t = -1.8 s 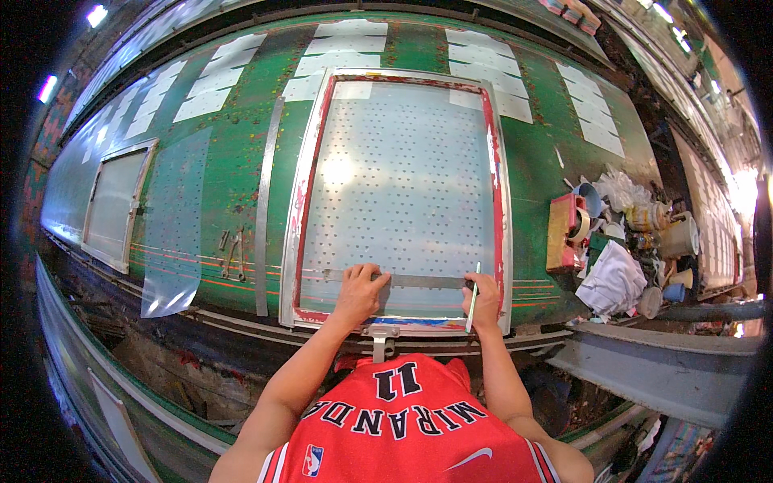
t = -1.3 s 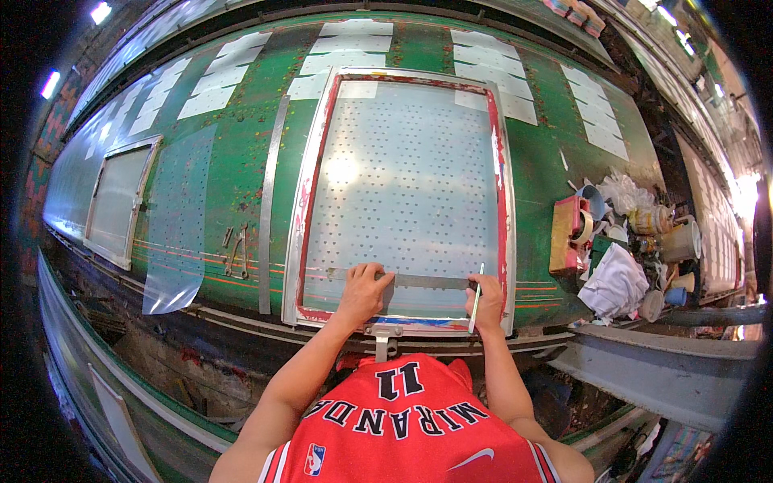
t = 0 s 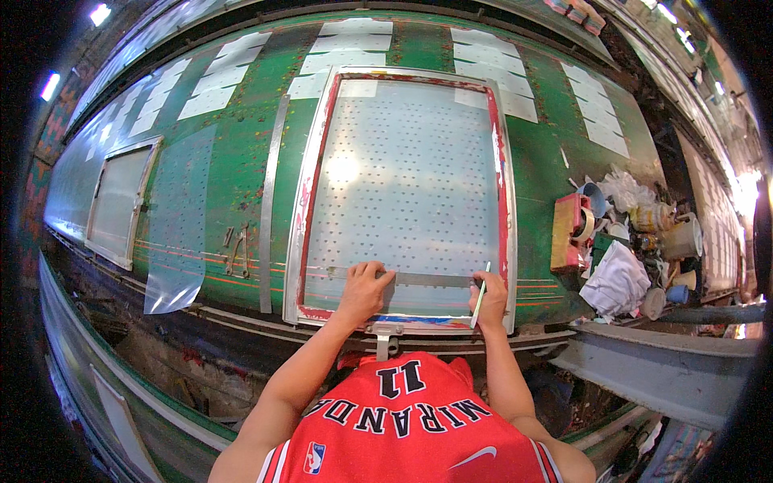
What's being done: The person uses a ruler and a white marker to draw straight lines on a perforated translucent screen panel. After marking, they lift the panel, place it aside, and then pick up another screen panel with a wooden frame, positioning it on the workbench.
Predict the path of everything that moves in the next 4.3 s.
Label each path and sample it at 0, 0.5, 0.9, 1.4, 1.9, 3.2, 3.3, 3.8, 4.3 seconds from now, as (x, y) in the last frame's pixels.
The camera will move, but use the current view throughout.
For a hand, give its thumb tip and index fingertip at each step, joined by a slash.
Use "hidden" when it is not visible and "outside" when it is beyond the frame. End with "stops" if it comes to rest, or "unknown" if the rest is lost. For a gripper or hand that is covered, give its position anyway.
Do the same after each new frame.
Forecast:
white marker pen: (481, 295) (481, 294) (480, 294) (461, 272) (437, 272) (434, 278) stops
right hand: (475, 289)/(478, 276) (475, 289)/(477, 275) (475, 289)/(478, 275) (436, 265)/(438, 261) (414, 271)/(419, 270) (410, 276)/(415, 275) stops

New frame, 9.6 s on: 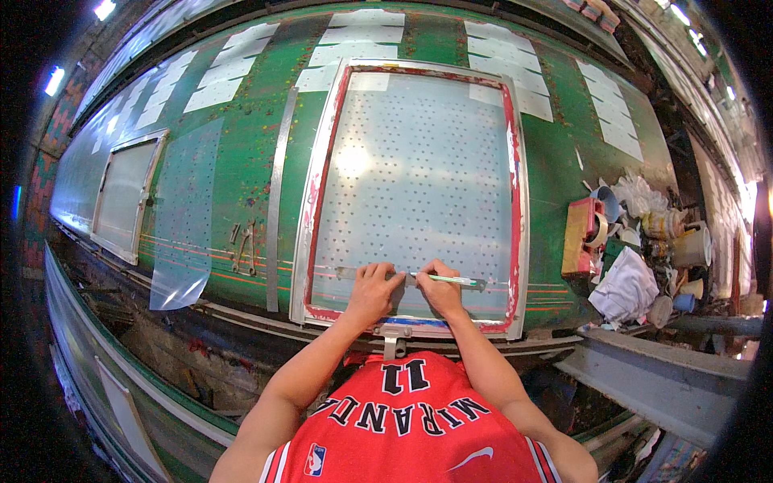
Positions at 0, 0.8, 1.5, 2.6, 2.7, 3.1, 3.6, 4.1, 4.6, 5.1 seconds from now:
white marker pen: (443, 279) (443, 285) (441, 287) (438, 288) (441, 287) (439, 287) (441, 284) (443, 278) (441, 278) (463, 271)
right hand: (422, 274)/(424, 276) (419, 278)/(424, 277) (418, 279)/(422, 277) (416, 280)/(419, 277) (418, 279)/(421, 277) (417, 279)/(419, 277) (418, 278)/(421, 276) (419, 276)/(421, 276) (418, 276)/(420, 277) (438, 263)/(439, 266)

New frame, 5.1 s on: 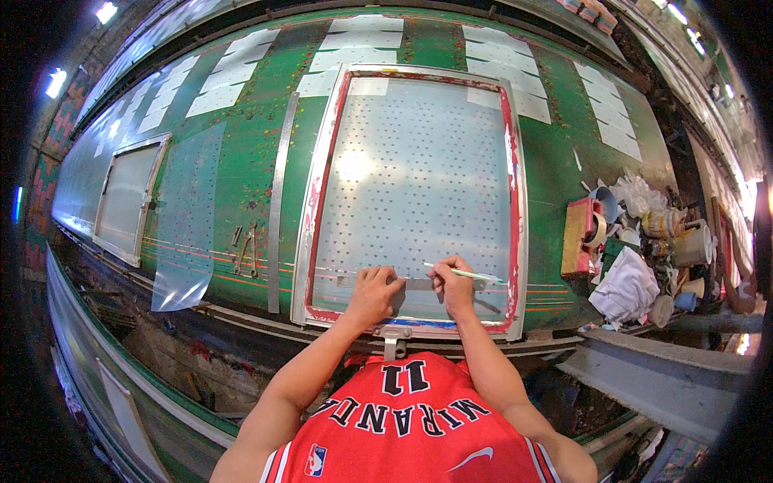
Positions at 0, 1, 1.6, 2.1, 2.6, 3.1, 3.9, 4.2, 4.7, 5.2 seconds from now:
short steel ruler: (413, 284) (422, 213) (427, 154) (427, 154) (427, 154) (423, 135) (420, 114) stops
white marker pen: (463, 273) (453, 232) (511, 198) (514, 214) (478, 195) (455, 150) (455, 135) (456, 136) (456, 136) (454, 143)
left hand: (387, 300)/(402, 280) (392, 286)/(385, 262) (329, 209)/(315, 189) (326, 189)/(311, 172) (354, 179)/(342, 161) (423, 164)/(418, 144) (426, 140)/(424, 122) (426, 140)/(424, 122) unknown
right hand: (438, 264)/(439, 268) (447, 221)/(446, 213) (509, 192)/(515, 182) (512, 210)/(516, 200) (475, 187)/(477, 171) (444, 145)/(453, 134) (446, 127)/(454, 119) (448, 127)/(455, 120) (451, 127)/(457, 119) (453, 133)/(452, 124)

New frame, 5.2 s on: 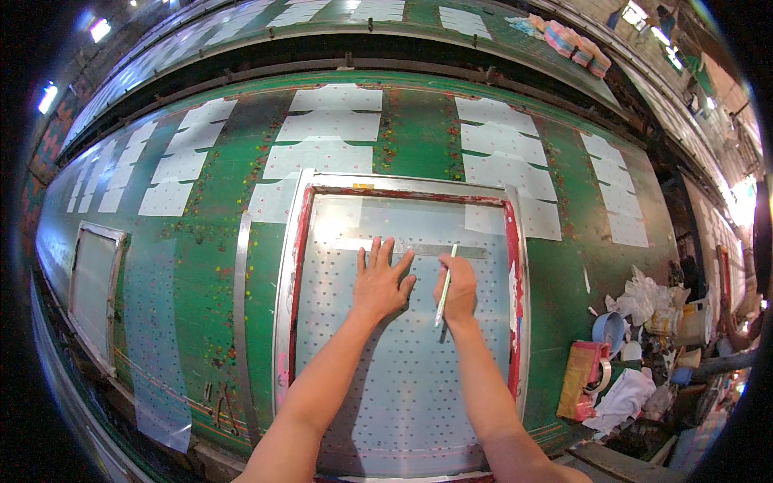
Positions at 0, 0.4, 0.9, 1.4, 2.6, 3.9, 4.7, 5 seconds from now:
white marker pen: (447, 285) (439, 291) (437, 289) (437, 289) (442, 230) (439, 234) stops
right hand: (445, 270)/(444, 260) (437, 274)/(435, 266) (435, 274)/(436, 265) (435, 275)/(436, 264) (417, 235)/(419, 236) (415, 238)/(417, 240) stops

